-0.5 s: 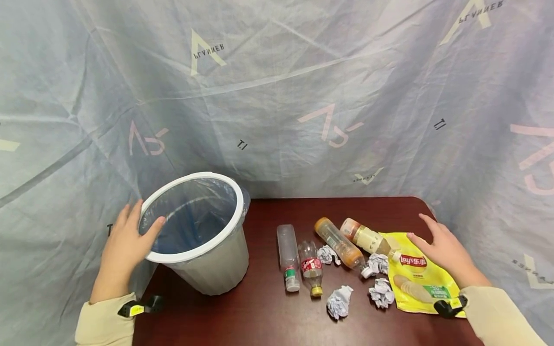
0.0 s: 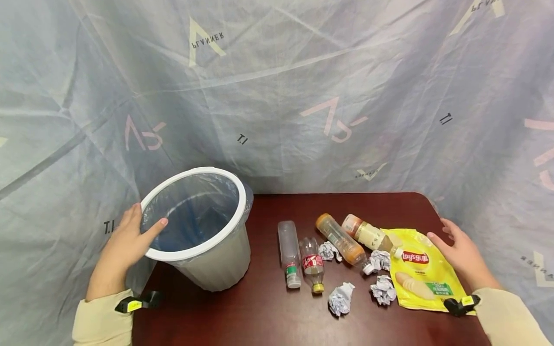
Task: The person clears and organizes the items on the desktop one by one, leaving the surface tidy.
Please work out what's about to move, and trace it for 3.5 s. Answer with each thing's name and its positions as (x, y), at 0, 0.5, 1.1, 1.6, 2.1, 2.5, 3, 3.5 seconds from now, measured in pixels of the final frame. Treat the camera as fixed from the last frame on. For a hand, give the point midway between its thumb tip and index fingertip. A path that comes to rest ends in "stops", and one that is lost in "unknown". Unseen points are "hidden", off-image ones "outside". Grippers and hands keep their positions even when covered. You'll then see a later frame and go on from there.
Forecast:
gray trash bin with white rim: (200, 230) (207, 228) (215, 228) stops
yellow Lay's chip bag: (420, 269) (420, 269) (421, 269) (428, 264) (447, 248) (443, 228) (424, 202) (400, 181)
left hand: (150, 211) (159, 209) (169, 207) unknown
right hand: (438, 227) (451, 248) (439, 265) (451, 255) (476, 241) (470, 224) (452, 197) (426, 172)

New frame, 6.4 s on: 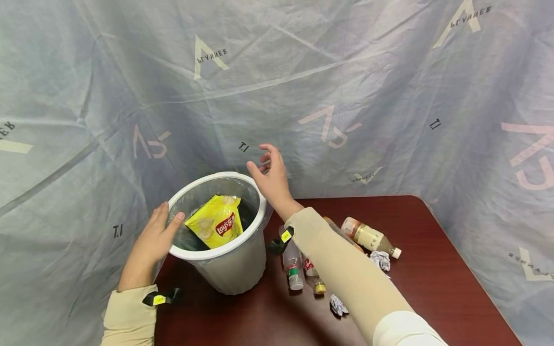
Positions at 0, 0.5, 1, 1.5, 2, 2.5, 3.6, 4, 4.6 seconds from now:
tea bottle with cream label: (369, 237) (369, 237) (369, 237) (369, 237) (369, 237) (367, 235) (366, 216) (354, 198) (326, 179)
right hand: (254, 154) (297, 155) (335, 167) (372, 186) (384, 213) (382, 231) (378, 220) (367, 200) (337, 181)

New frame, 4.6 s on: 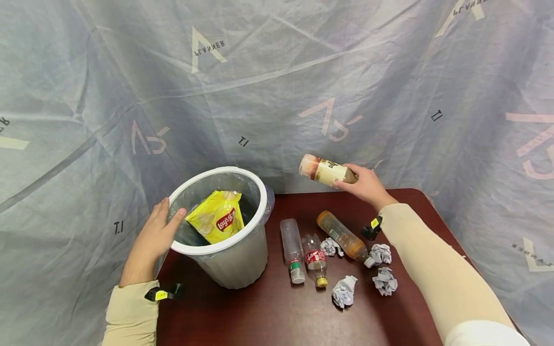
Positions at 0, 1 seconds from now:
tea bottle with cream label: (328, 172) (256, 163)
right hand: (338, 175) (267, 165)

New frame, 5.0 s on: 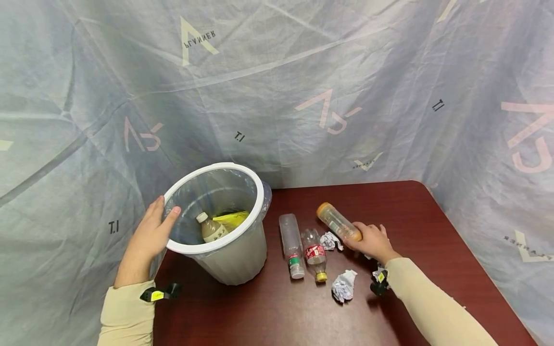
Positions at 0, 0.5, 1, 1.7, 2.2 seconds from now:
orange plastic bottle: (341, 225) (337, 207) (328, 186) (288, 157) (245, 157)
right hand: (349, 233) (347, 215) (339, 193) (300, 162) (260, 162)

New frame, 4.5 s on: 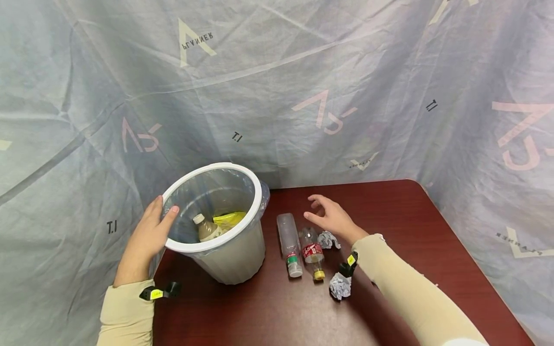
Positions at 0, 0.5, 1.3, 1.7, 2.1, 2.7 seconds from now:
cola bottle with red label and yellow cap: (313, 253) (313, 253) (313, 251) (313, 234) (313, 212) (305, 181)
right hand: (307, 207) (307, 233) (308, 240) (310, 223) (311, 200) (300, 166)

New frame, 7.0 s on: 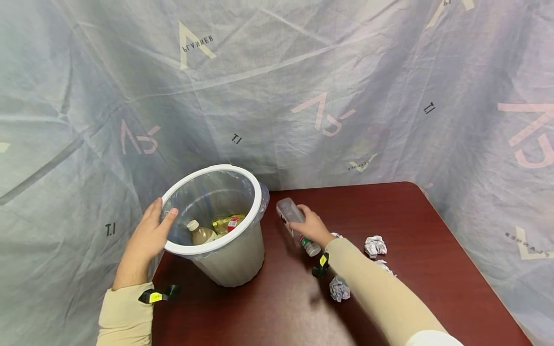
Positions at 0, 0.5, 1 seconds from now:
clear water bottle with green and red label: (298, 227) (302, 198) (283, 174)
right hand: (294, 215) (298, 185) (277, 159)

